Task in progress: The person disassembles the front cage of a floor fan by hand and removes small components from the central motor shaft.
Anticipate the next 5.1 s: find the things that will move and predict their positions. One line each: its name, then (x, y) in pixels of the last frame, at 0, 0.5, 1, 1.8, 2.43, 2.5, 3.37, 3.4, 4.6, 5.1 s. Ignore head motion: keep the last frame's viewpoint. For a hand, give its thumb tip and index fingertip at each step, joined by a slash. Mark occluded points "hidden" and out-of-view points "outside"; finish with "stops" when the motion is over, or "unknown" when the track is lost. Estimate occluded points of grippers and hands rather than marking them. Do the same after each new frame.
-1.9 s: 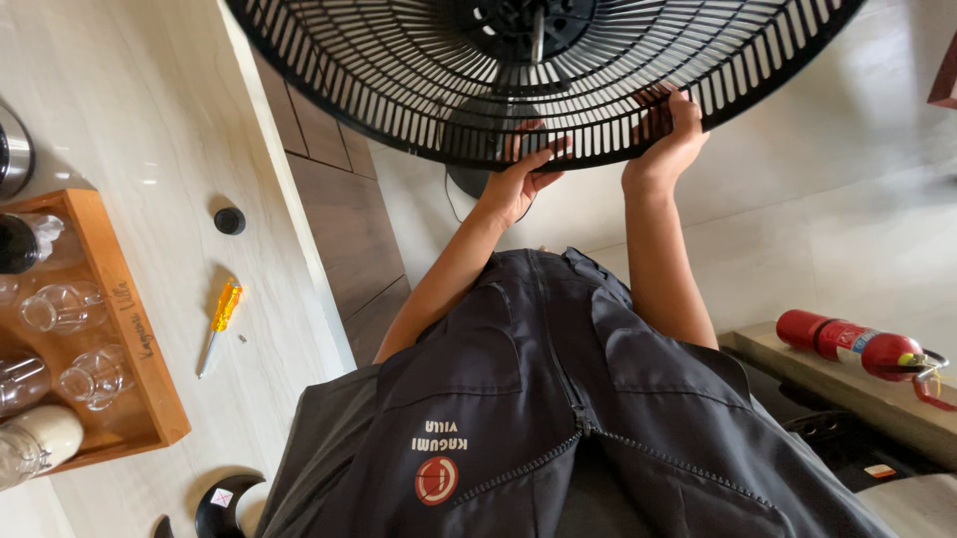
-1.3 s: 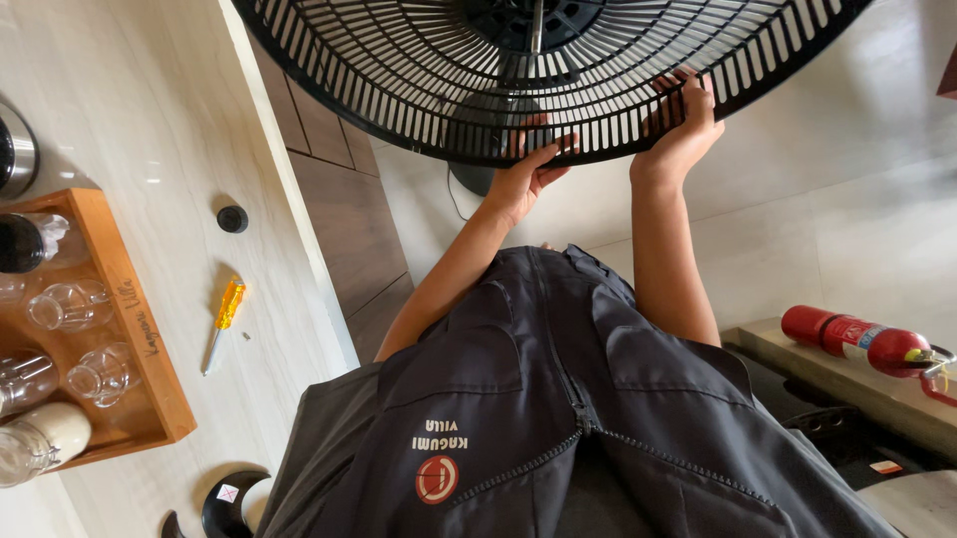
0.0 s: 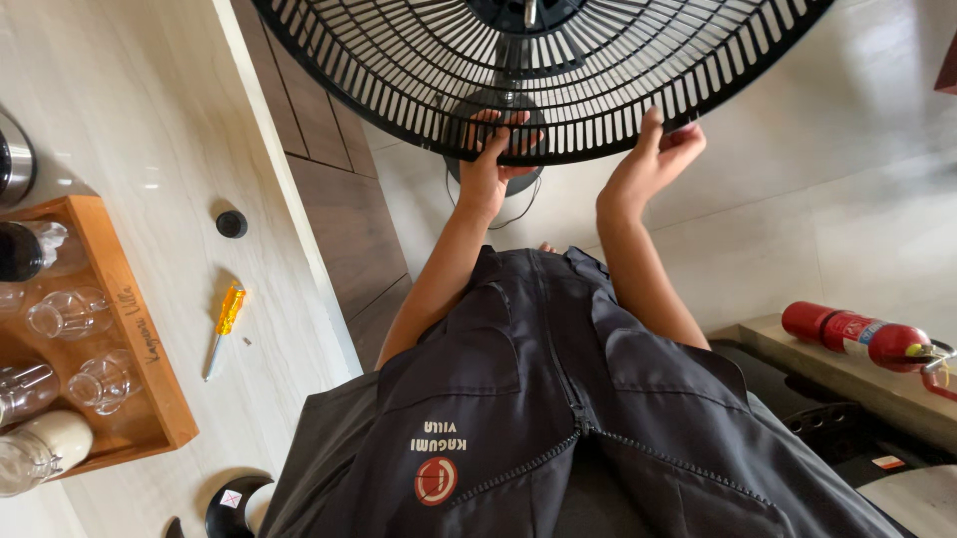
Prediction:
black round fan grille: (526, 6) (544, 16) (563, 11) (575, 7) (580, 11) (576, 11) (566, 30) (566, 31) (572, 36) (583, 33)
left hand: (505, 128)/(508, 113) (521, 131)/(522, 120) (540, 135)/(537, 139) (526, 52)/(564, 55) (534, 42)/(559, 52) (531, 43)/(561, 52) (530, 46)/(527, 23) (530, 44)/(531, 19) (529, 42)/(533, 11) (531, 92)/(526, 68)
right hand: (655, 110)/(668, 116) (522, 65)/(547, 49) (571, 22)/(576, 20) (576, 34)/(583, 46) (570, 41)/(577, 48) (571, 39)/(577, 50) (570, 44)/(577, 54) (570, 45)/(577, 54) (566, 50)/(574, 62) (561, 67)/(572, 77)

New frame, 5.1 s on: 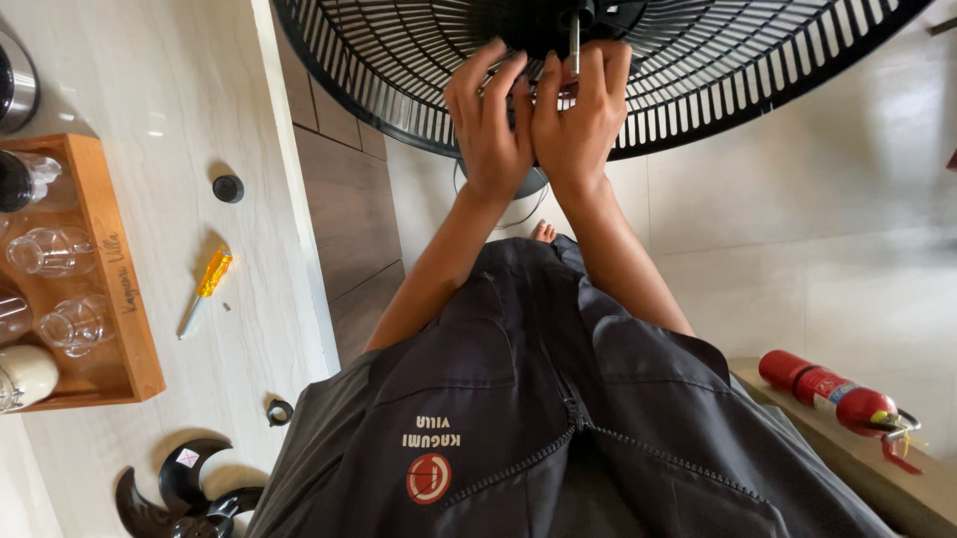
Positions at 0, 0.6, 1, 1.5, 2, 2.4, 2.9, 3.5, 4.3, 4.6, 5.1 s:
black round fan grille: (573, 9) (590, 23) stops
black plastic locking ring nut: (280, 412) (280, 412) (280, 412) (280, 412) (280, 412) (280, 412) (280, 412) (280, 412) (280, 412) (280, 412) (302, 335)
left hand: (524, 75)/(522, 49) (524, 80)/(556, 80) (502, 111)/(527, 115) (557, 61)/(590, 79) (580, 57)/(599, 89) (565, 103)/(586, 115) (560, 177)/(568, 187) (466, 336)/(478, 334) (344, 488)/(356, 479) (322, 485)/(331, 478) (307, 498)/(317, 492)
right hand: (557, 54)/(566, 66) (616, 90)/(611, 69) (652, 96)/(647, 82) (574, 95)/(584, 86) (582, 80)/(607, 58) (592, 115)/(605, 109) (580, 178)/(584, 175) (476, 349)/(475, 342) (340, 501)/(340, 492) (325, 498)/(323, 488) (297, 396)/(275, 376)

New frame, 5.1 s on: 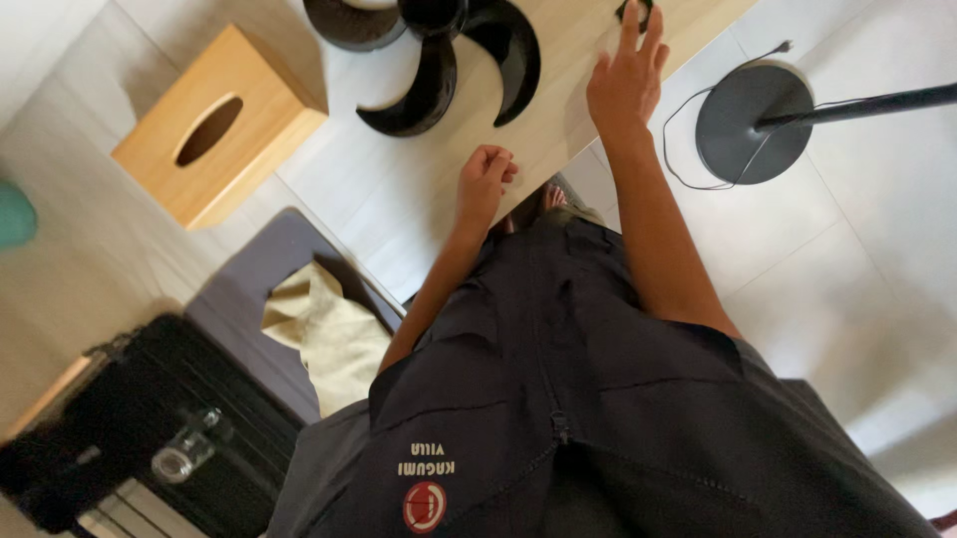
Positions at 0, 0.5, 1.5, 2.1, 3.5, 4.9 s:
black plastic locking ring nut: (634, 13) (597, 98) outside outside outside outside
left hand: (503, 154)/(509, 160) (596, 104)/(602, 84) outside outside outside outside
right hand: (603, 61)/(631, 13) (604, 110)/(614, 108) outside outside outside outside

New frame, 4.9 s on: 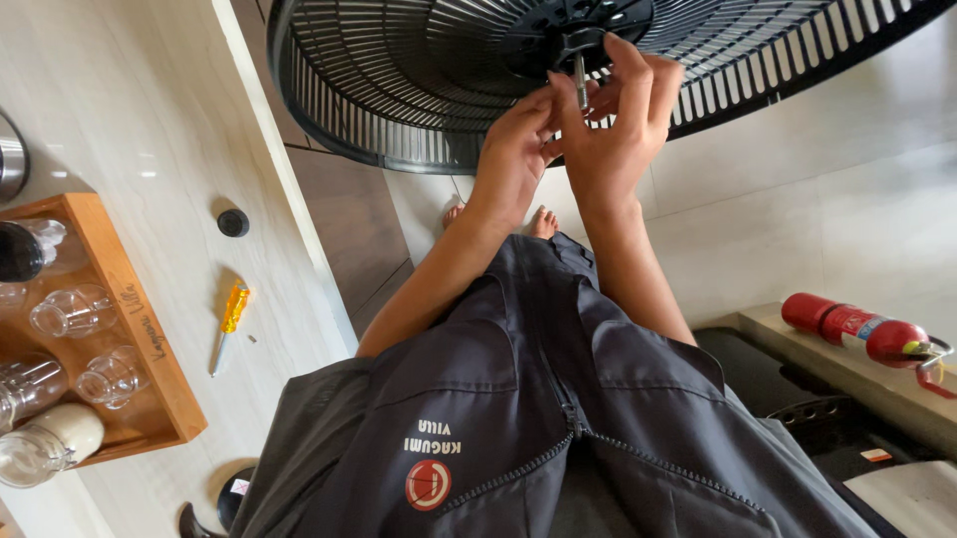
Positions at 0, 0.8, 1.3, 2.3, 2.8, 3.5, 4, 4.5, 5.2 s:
black plastic locking ring nut: (582, 49) (559, 73) (567, 87) (565, 74) (556, 81) (575, 82) (561, 81) (563, 73) (558, 85)
left hand: (537, 105)/(567, 85) (518, 97)/(535, 104) (533, 108)/(529, 105) (532, 106)/(524, 79) (528, 111)/(516, 95) (545, 97)/(540, 76) (526, 105)/(520, 86) (536, 94)/(528, 74) (527, 102)/(518, 86)
right hand: (559, 74)/(610, 45) (575, 86)/(587, 67) (586, 97)/(596, 89) (596, 90)/(604, 75) (577, 97)/(583, 93) (586, 95)/(603, 81) (573, 103)/(578, 110) (594, 75)/(599, 63) (570, 101)/(575, 119)

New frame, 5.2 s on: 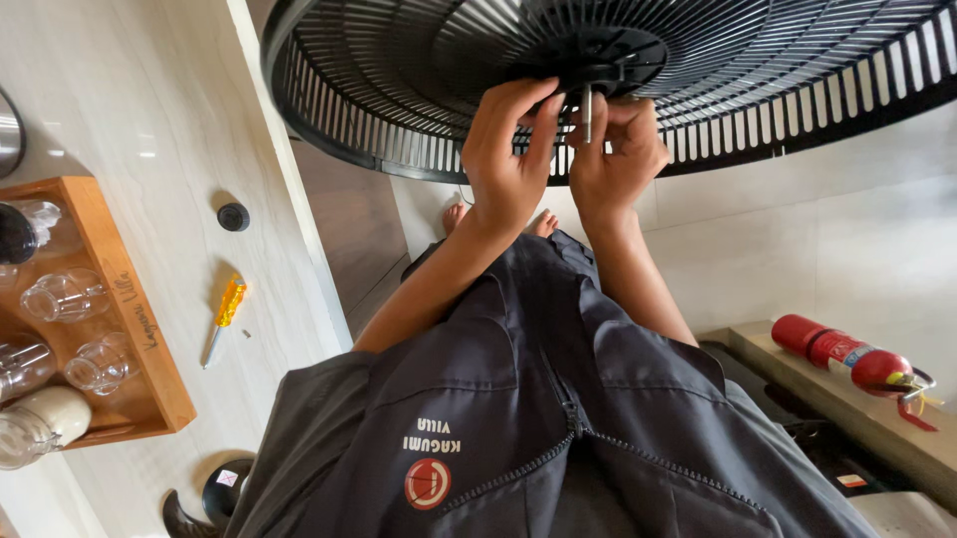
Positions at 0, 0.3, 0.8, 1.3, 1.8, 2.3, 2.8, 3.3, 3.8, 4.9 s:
black plastic locking ring nut: (588, 79) (608, 65) (596, 77) (598, 71) (593, 71) (591, 70) (588, 66) (586, 71) (583, 80) (591, 52)
left hand: (557, 94)/(550, 77) (583, 80)/(575, 60) (565, 103)/(559, 84) (569, 93)/(557, 70) (564, 97)/(554, 78) (556, 96)/(550, 79) (540, 96)/(531, 64) (553, 97)/(551, 81) (555, 99)/(545, 76) (555, 66)/(557, 42)
right hand: (597, 97)/(599, 115) (629, 82)/(646, 73) (610, 92)/(614, 103) (613, 85)/(638, 64) (613, 84)/(619, 96) (606, 86)/(616, 86) (618, 86)/(640, 59) (607, 117)/(628, 76) (610, 107)/(630, 76) (567, 70)/(620, 45)

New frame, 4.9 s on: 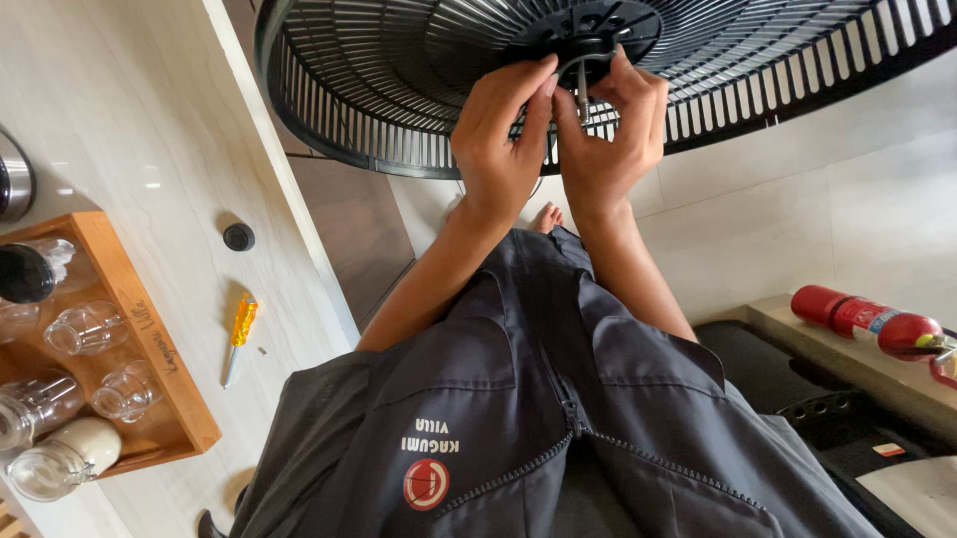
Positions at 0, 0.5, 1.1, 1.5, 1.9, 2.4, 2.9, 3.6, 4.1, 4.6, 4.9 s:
black plastic locking ring nut: (583, 61) (582, 52) (578, 36) (573, 17) (556, 5) outside outside outside (572, 0) (574, 5) (577, 11)
left hand: (549, 79)/(549, 57) (554, 73)/(552, 50) (553, 62)/(546, 36) (523, 56)/(522, 25) (517, 46)/(509, 13) (512, 13)/outside (518, 15)/outside (527, 11)/outside (541, 13)/outside (546, 25)/outside (553, 28)/(555, 1)
right hand: (561, 80)/(612, 52) (561, 77)/(609, 61) (553, 61)/(616, 23) (532, 38)/(604, 18) (532, 18)/(577, 39) (521, 42)/outside (524, 28)/outside (532, 30)/outside (545, 36)/(597, 8) (560, 32)/outside (565, 34)/outside

